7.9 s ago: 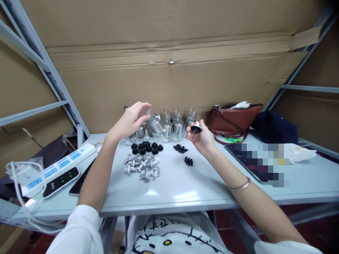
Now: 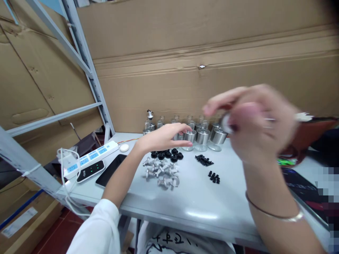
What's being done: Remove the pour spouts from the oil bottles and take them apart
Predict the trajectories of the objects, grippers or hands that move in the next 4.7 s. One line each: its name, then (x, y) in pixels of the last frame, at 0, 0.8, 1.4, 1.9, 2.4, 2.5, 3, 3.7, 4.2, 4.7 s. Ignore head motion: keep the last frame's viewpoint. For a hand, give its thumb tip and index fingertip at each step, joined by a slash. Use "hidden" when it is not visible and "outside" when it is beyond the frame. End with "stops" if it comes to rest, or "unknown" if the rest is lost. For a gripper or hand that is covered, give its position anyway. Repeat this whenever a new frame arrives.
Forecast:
silver pour spout: (227, 123) (184, 128) (185, 135) (182, 134) (172, 136) (169, 138) (180, 148) (175, 148) stops
small black spout lever cap: hidden (191, 126) hidden hidden (256, 121) (239, 118) (204, 144) hidden hidden hidden
black spout collar: hidden hidden (178, 136) (175, 135) (167, 135) (165, 137) (178, 147) (171, 146) stops
left hand: (193, 145)/(192, 134) (187, 140)/(182, 136) (197, 145)/(182, 144) (190, 145)/(179, 146) (176, 144)/(172, 141) (173, 145)/(172, 139) (181, 157)/(183, 152) (178, 155)/(178, 149) (176, 155)/(177, 148) unknown
right hand: (219, 104)/(203, 116) (173, 126)/(184, 128) (190, 130)/(204, 141) (187, 128)/(208, 142) (252, 122)/(250, 121) (237, 122)/(230, 121) (207, 147)/(207, 145) (204, 175)/(203, 170) (204, 172)/(205, 168) (204, 168)/(207, 166)

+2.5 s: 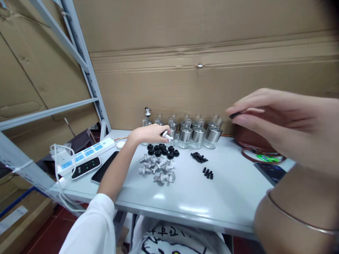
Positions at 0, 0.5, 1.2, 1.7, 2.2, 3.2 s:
silver pour spout: (167, 135) (177, 145) (172, 145) stops
small black spout lever cap: (235, 115) (200, 141) hidden hidden hidden hidden
black spout collar: (163, 134) (175, 144) (168, 143) stops
left hand: (170, 142)/(170, 136) (178, 154)/(180, 149) (175, 152)/(175, 146) (173, 151)/(174, 145) unknown
right hand: (233, 119)/(227, 118) (202, 145)/(202, 142) (199, 171)/(198, 167) (199, 168)/(200, 165) (199, 165)/(202, 162) (198, 164)/(198, 164)

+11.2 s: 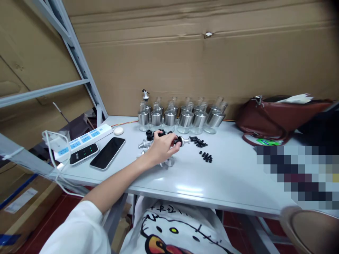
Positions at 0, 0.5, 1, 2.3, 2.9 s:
silver pour spout: (185, 140) (185, 141) (184, 140) (182, 137) (178, 134)
black spout collar: (179, 141) (178, 142) (177, 140) (179, 135) (163, 119)
left hand: (179, 142)/(177, 143) (178, 143)/(176, 143) (173, 142)/(177, 139) (178, 134)/(175, 134) (168, 119)/(163, 123)

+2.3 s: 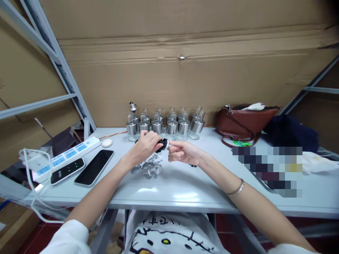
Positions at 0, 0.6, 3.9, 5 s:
silver pour spout: (168, 145) (165, 142) (166, 165) (166, 165)
black spout collar: (164, 144) (150, 129) hidden hidden
left hand: (162, 143)/(160, 143) (154, 129)/(150, 133) (136, 121)/(133, 115) (129, 106)/(137, 112)
right hand: (166, 140)/(175, 149) (170, 142)/(166, 142) unknown

